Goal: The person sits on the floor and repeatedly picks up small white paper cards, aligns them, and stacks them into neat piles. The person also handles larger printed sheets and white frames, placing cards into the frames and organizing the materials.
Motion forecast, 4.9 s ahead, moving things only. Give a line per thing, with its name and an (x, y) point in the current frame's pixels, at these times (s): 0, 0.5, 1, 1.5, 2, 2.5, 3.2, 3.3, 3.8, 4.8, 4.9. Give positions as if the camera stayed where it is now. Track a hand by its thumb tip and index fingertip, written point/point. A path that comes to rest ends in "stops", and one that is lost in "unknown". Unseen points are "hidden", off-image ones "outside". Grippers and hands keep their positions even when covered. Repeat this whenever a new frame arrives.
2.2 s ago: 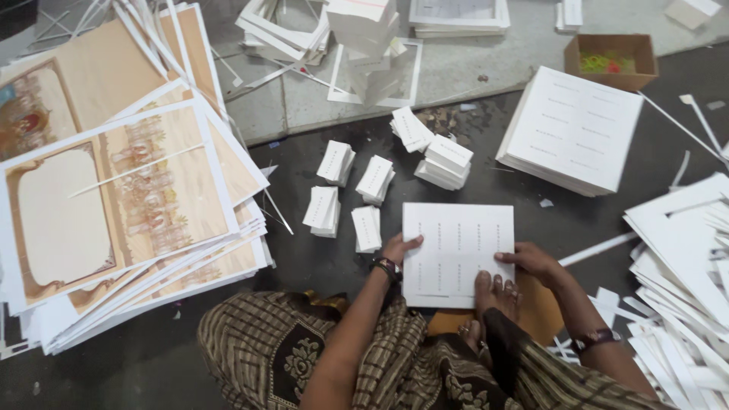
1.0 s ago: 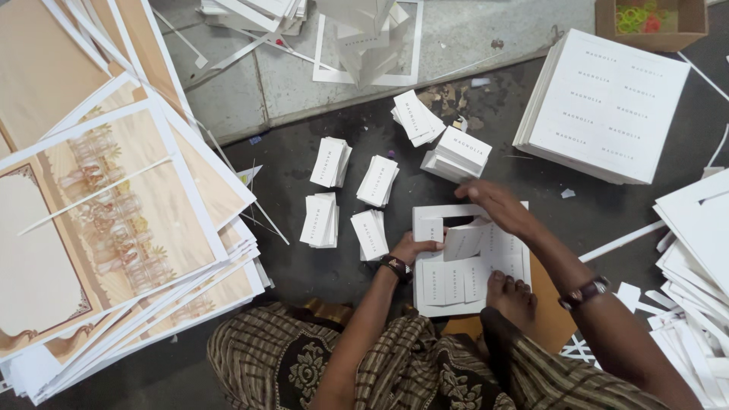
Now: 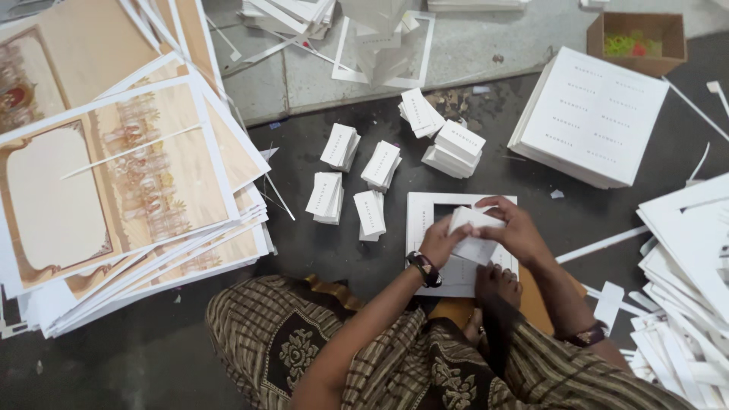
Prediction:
small bundle of white cards: (474, 230) (456, 217) (461, 208) (424, 220) (370, 199) (372, 212) stops
thick bundle of white cards: hidden hidden hidden hidden hidden hidden (429, 213) (433, 215) (438, 219) (431, 254) (430, 253)
left hand: (469, 225)/(468, 216) (451, 217)/(443, 209) (427, 195)/(431, 192) (419, 206)/(416, 205) (368, 195)/(362, 190) (375, 240)/(371, 238) (421, 212)/(418, 219) (422, 205)/(420, 214) (413, 195)/(421, 204) (417, 233)/(413, 236) (418, 233)/(414, 235)
right hand: (478, 232)/(478, 211) (457, 218)/(461, 213) (505, 195)/(492, 191) (426, 220)/(423, 207) (377, 202)/(379, 200) (418, 208)/(418, 200) (424, 222)/(422, 220) (425, 223)/(426, 219) (433, 224)/(432, 213) (432, 273)/(429, 232) (434, 272)/(430, 234)

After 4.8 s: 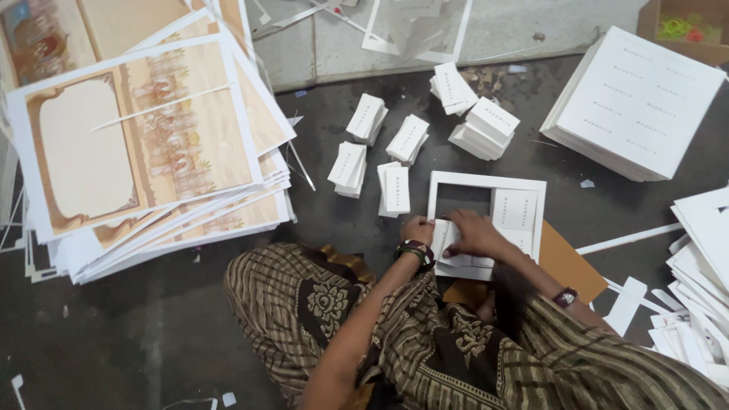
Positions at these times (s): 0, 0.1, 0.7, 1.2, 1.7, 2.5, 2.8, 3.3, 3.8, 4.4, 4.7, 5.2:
thick bundle of white cards: (447, 238) (446, 237) (447, 246) (469, 225) (461, 228) (461, 192) (462, 191) (464, 201) (586, 216) (596, 203) stops
loose bunch of white cards: hidden hidden hidden (491, 250) (477, 251) (478, 248) (478, 248) (478, 248) (487, 246) (480, 238) stops
left hand: (434, 216)/(430, 219) (435, 216)/(430, 218) (438, 209)/(437, 216) (457, 226)/(438, 209) (463, 238)/(451, 220) (454, 187)/(452, 179) (439, 180)/(452, 180) (442, 184)/(453, 179) (475, 225)/(474, 227) (398, 216)/(393, 212) (382, 175)/(392, 187) (390, 181)/(398, 195)
right hand: (446, 257)/(447, 216) (448, 256)/(447, 218) (450, 266)/(452, 235) (473, 236)/(469, 213) (481, 244)/(480, 207) (473, 182)/(465, 180) (496, 171)/(471, 175) (465, 194)/(470, 174) (581, 211)/(621, 194) (604, 177)/(613, 186) (440, 181)/(432, 185) (406, 192)/(398, 199)

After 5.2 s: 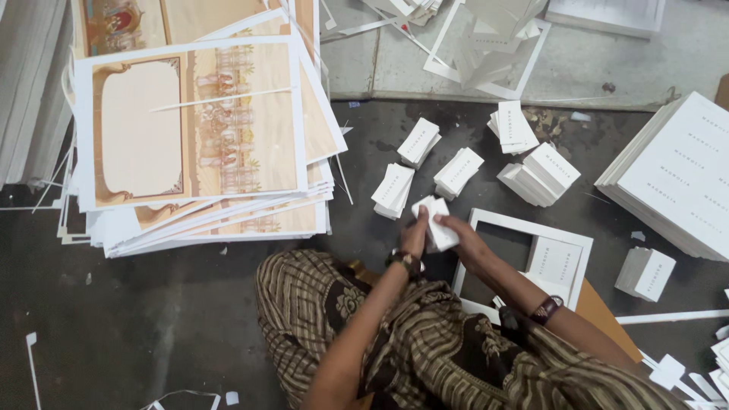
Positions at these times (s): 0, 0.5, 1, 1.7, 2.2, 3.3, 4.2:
pile of white cards: (436, 223) (414, 252) (406, 251) (408, 250) (414, 248) (409, 249) (417, 235)
left hand: (424, 204)/(427, 218) (381, 241)/(409, 233) (395, 235)/(388, 218) (404, 241)/(391, 220) (409, 243)/(397, 222) (402, 240)/(397, 221) (376, 237)/(368, 225)
right hand: (440, 218)/(429, 224) (412, 269)/(420, 221) (420, 270)/(411, 218) (419, 276)/(409, 224) (413, 281)/(410, 225) (424, 247)/(433, 217) (436, 262)/(428, 205)

